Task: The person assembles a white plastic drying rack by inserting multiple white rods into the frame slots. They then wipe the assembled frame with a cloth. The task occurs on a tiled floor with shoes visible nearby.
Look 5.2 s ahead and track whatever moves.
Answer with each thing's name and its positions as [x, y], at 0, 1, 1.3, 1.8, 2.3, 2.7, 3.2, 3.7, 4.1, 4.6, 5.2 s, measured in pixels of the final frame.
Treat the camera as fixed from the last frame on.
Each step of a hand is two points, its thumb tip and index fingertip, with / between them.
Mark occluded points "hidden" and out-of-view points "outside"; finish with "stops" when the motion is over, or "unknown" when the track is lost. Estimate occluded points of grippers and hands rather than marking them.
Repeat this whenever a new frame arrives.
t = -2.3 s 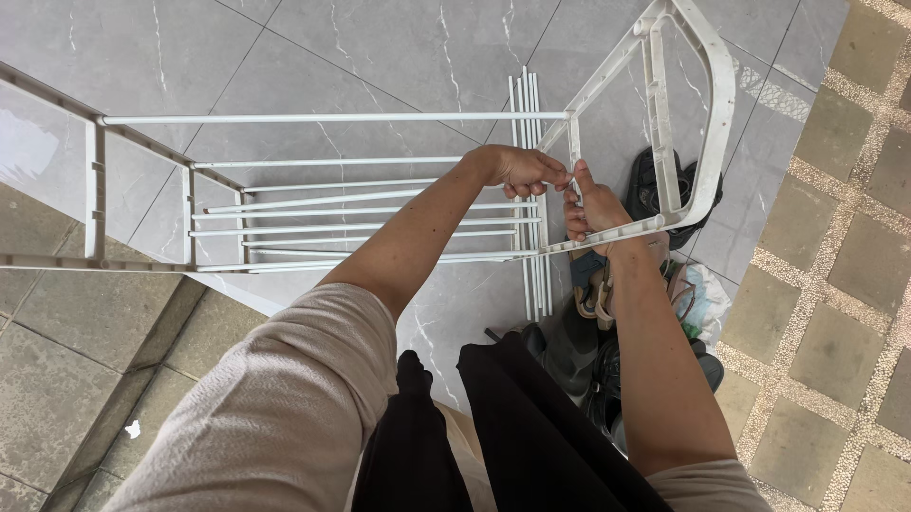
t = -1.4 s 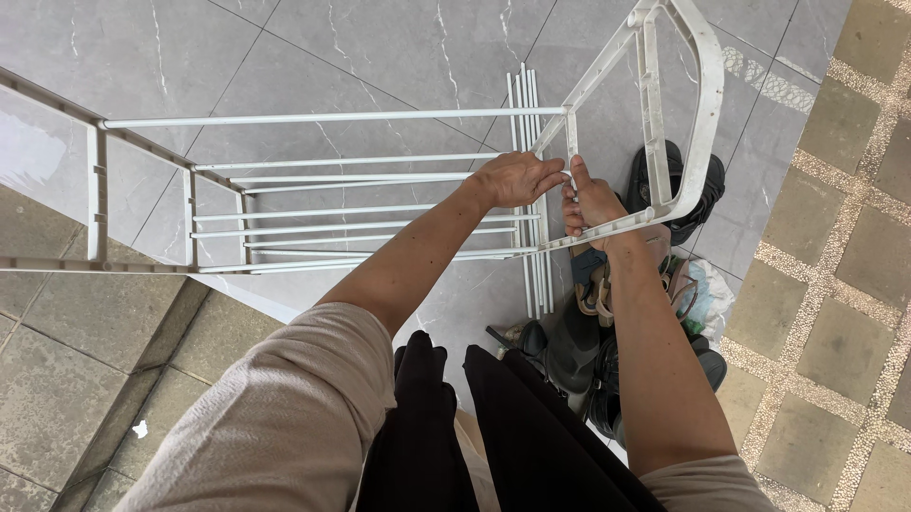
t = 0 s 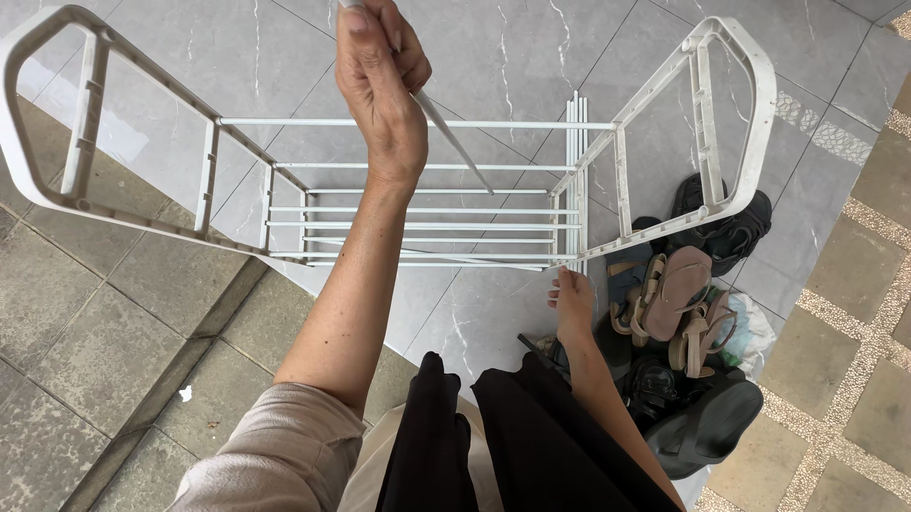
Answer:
white rod: [424, 104] [539, 134] [664, 141] [722, 212] [585, 214] [585, 182] [588, 194] hidden hidden hidden hidden
white rod: [430, 124] [430, 124] [430, 124] [430, 124] [430, 124] [430, 124] [430, 124] [430, 124] [358, 105] [371, 100] [369, 109]
white plastic rack side frame: [199, 176] [199, 176] [199, 176] [199, 176] [199, 176] [199, 176] [199, 176] [199, 176] [153, 155] [149, 148] [154, 156]
left hand: [355, 30]/[400, 49] [521, 219]/[502, 189] [556, 255]/[562, 221] [601, 233]/[618, 195] [518, 269]/[524, 217] [466, 258]/[464, 208] [448, 248]/[440, 205] [264, 157]/[212, 131] [218, 134]/[197, 114] [213, 128]/[201, 116] [205, 126]/[198, 111]
right hand: [563, 269]/[559, 273] [531, 246]/[527, 261] [594, 245]/[585, 241] [642, 281]/[639, 280] [577, 274]/[584, 260] [577, 236]/[584, 214] [603, 246]/[610, 233] [462, 260]/[462, 254] [279, 136]/[275, 115] [221, 117]/[234, 113] [214, 113]/[238, 121]

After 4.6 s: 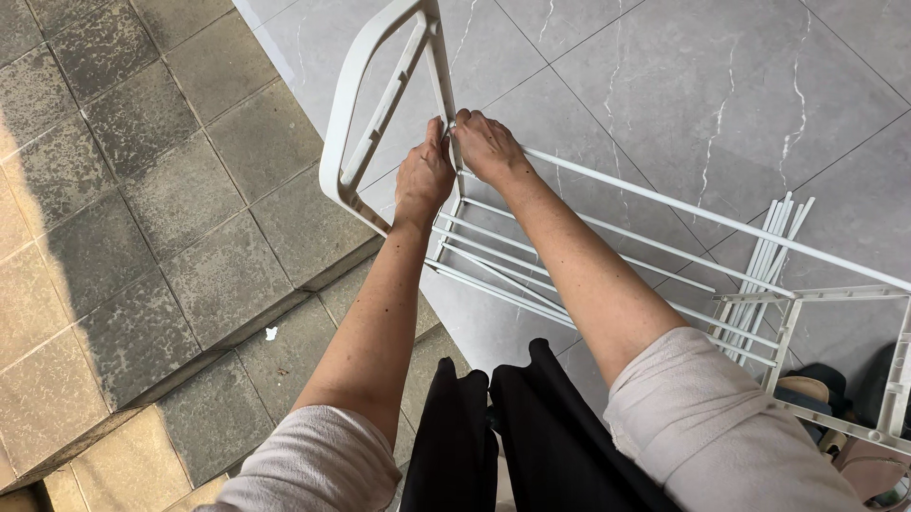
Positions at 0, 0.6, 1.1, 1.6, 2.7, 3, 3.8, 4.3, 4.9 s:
white rod: [669, 202] [653, 208] [647, 198] [648, 203] [681, 259] [676, 263] [685, 276] [676, 273] [659, 266]
white plastic rack side frame: [883, 370] [883, 370] [883, 370] [883, 370] [883, 370] [883, 370] [883, 370] [883, 370] [855, 456]
white plastic rack side frame: [410, 145] [401, 153] [396, 153] [397, 154] [420, 153] [431, 162] [566, 214] stops
left hand: [447, 139]/[438, 122] [441, 134]/[438, 116] [436, 130]/[434, 113] [435, 132]/[432, 114] [448, 136]/[443, 115] [451, 142]/[443, 122] [600, 262]/[631, 215] [746, 344]/[754, 329] [812, 379]/[806, 362]
right hand: [455, 130]/[465, 130] [448, 123]/[460, 137] [465, 129]/[467, 123] [450, 123]/[469, 141] [489, 156]/[498, 156] [528, 187]/[532, 180] [647, 290]/[653, 275] [766, 499]/[763, 472] [848, 390]/[803, 398]

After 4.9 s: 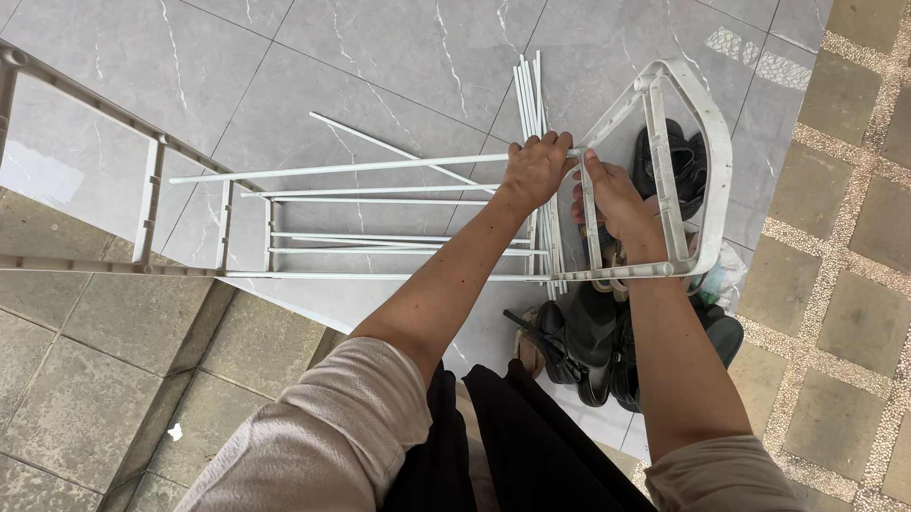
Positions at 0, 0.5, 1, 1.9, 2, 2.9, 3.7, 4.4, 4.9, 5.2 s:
white rod: [373, 166] [372, 171] [361, 214] [392, 168] [395, 162] [686, 88] [582, 177] [575, 170] hidden hidden
white plastic rack side frame: [612, 206] [607, 216] [597, 217] [597, 130] stops
left hand: [572, 162]/[562, 150] [568, 167]/[559, 170] [555, 168]/[543, 182] unknown
right hand: [591, 154]/[576, 181] [574, 167]/[567, 199] [570, 168]/[564, 199] [637, 257]/[624, 280] [598, 304]/[594, 303] [620, 193]/[638, 181] [587, 250]/[593, 242] [571, 226]/[586, 209] [578, 229]/[590, 209] [562, 266]/[564, 252]

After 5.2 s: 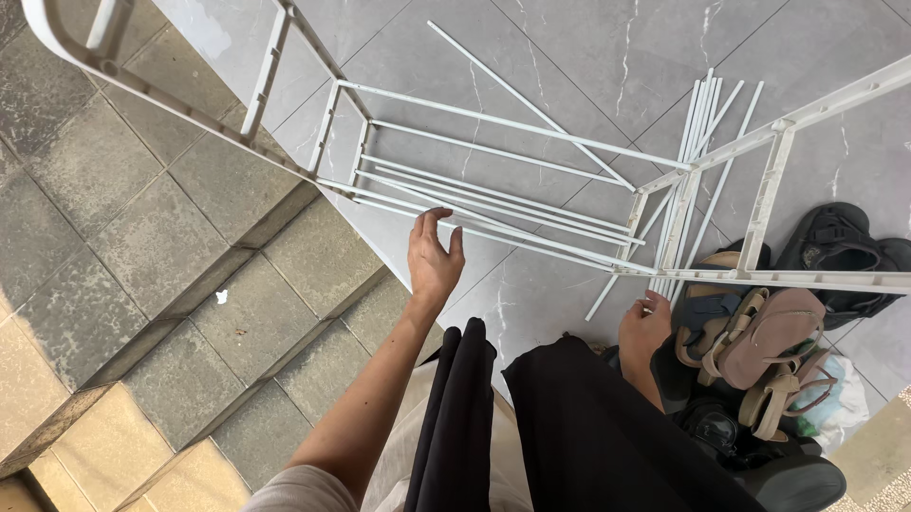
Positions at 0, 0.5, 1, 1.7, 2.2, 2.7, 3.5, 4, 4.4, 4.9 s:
white plastic rack side frame: [790, 192] [790, 192] [790, 192] [790, 192] [790, 192] [790, 192] [790, 192] [790, 192] [790, 192] [809, 210]
white plastic rack side frame: [266, 71] [262, 82] [277, 71] [271, 76] [267, 74] [266, 74] [251, 77] [284, 56] stops
left hand: [457, 233]/[447, 215] [316, 184]/[285, 171] [320, 171]/[310, 167] [316, 179]/[316, 177] [313, 179]/[312, 173] [313, 183]/[316, 179] [313, 178]/[311, 176] [333, 212]/[294, 192] [479, 241]/[486, 204] [645, 288]/[649, 273]
right hand: [638, 305]/[646, 293] [444, 220]/[445, 212] [358, 199]/[367, 180] [341, 193]/[342, 192] [339, 191]/[339, 190] [329, 188]/[334, 192] [341, 218]/[347, 216] [448, 223]/[441, 205] [533, 246]/[540, 230] [710, 256]/[712, 251]

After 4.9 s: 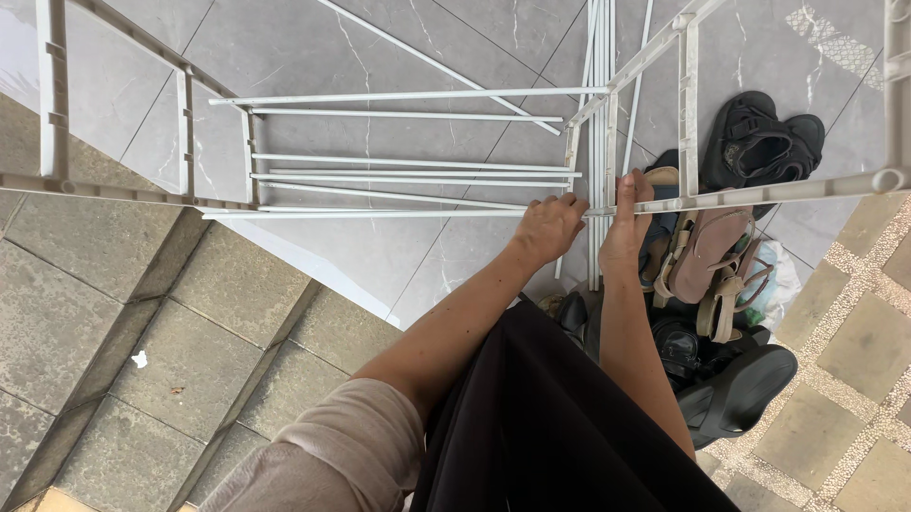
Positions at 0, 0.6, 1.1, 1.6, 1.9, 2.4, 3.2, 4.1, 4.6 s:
white rod: [401, 215] [395, 215] [403, 272] [475, 127] [468, 101] [738, 232] [607, 140] hidden hidden
white plastic rack side frame: [705, 107] [706, 101] [729, 95] [690, 81] stops
white plastic rack side frame: [54, 88] [54, 88] [54, 88] [54, 88] [54, 88] [54, 88] [54, 88] [54, 88] [94, 111]
left hand: [580, 226]/[579, 210] [597, 214]/[593, 202] [568, 165]/[564, 174] outside/[535, 13] outside [587, 222]/[589, 182] [501, 206]/[493, 171] [278, 158]/[250, 137] [232, 167]/[191, 123]
right hand: [628, 178]/[632, 169] [612, 192]/[613, 158] [620, 188]/[625, 160] [507, 224]/[505, 199] [488, 212]/[487, 219] [625, 267]/[603, 268] [610, 182]/[618, 167] [484, 214]/[486, 204] [386, 98]/[388, 80]

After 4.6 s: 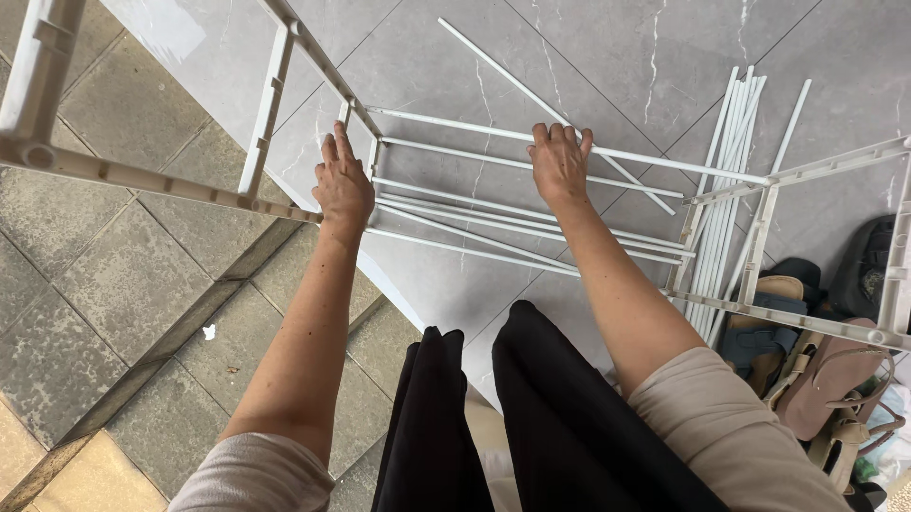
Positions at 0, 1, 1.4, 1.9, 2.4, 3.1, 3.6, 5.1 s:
white rod: [564, 144] [617, 162] [611, 159] [594, 151] [606, 176] [612, 173] [582, 169] hidden
white plastic rack side frame: [868, 245] [868, 245] outside outside outside outside outside outside
white plastic rack side frame: [266, 111] [270, 132] stops
left hand: [359, 178]/[336, 126] [542, 130]/[552, 130] [580, 141]/[591, 145] [713, 172]/[728, 180] [699, 182]/[715, 189] [729, 191]/[718, 214] [759, 215]/[769, 198] unknown
right hand: [531, 148]/[540, 131] [617, 174]/[620, 146] [815, 223]/[823, 236] [800, 219]/[788, 242] [788, 223]/[781, 243] [782, 223]/[775, 242] [781, 225]/[773, 242] [689, 236]/[727, 214]

